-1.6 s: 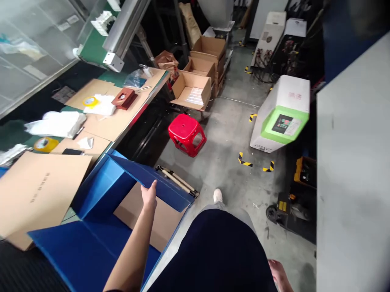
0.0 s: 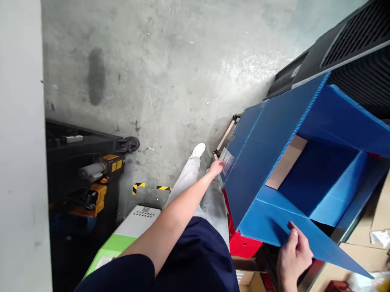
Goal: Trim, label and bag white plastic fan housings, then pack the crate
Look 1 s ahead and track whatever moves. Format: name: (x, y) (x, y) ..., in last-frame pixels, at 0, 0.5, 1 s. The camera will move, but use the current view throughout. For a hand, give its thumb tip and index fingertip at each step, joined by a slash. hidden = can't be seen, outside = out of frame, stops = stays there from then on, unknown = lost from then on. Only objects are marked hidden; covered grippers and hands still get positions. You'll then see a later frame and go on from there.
right hand: (296, 233)/(293, 225) (297, 223)/(293, 215) (295, 226)/(289, 219)

